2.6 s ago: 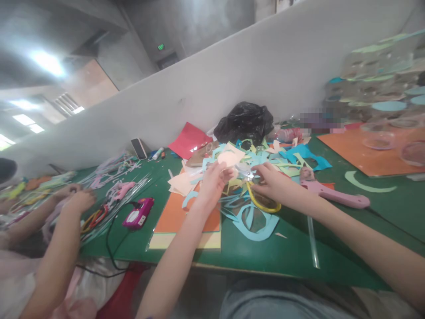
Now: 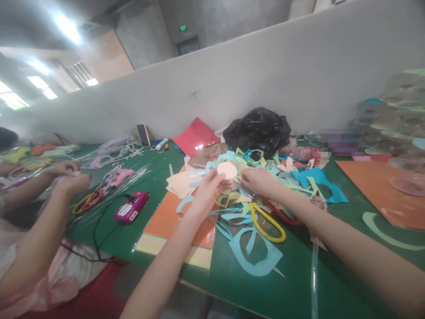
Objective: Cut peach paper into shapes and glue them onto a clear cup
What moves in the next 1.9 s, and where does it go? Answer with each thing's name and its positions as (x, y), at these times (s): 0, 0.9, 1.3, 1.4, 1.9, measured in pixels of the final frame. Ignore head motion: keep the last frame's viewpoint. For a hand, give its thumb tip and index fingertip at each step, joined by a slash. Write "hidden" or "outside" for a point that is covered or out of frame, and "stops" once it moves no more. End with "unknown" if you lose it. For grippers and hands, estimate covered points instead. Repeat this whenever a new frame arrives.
right hand: (245, 178)/(246, 182) (243, 183)/(245, 186) (241, 185)/(244, 186) (242, 183)/(244, 184) (256, 162)/(253, 163)

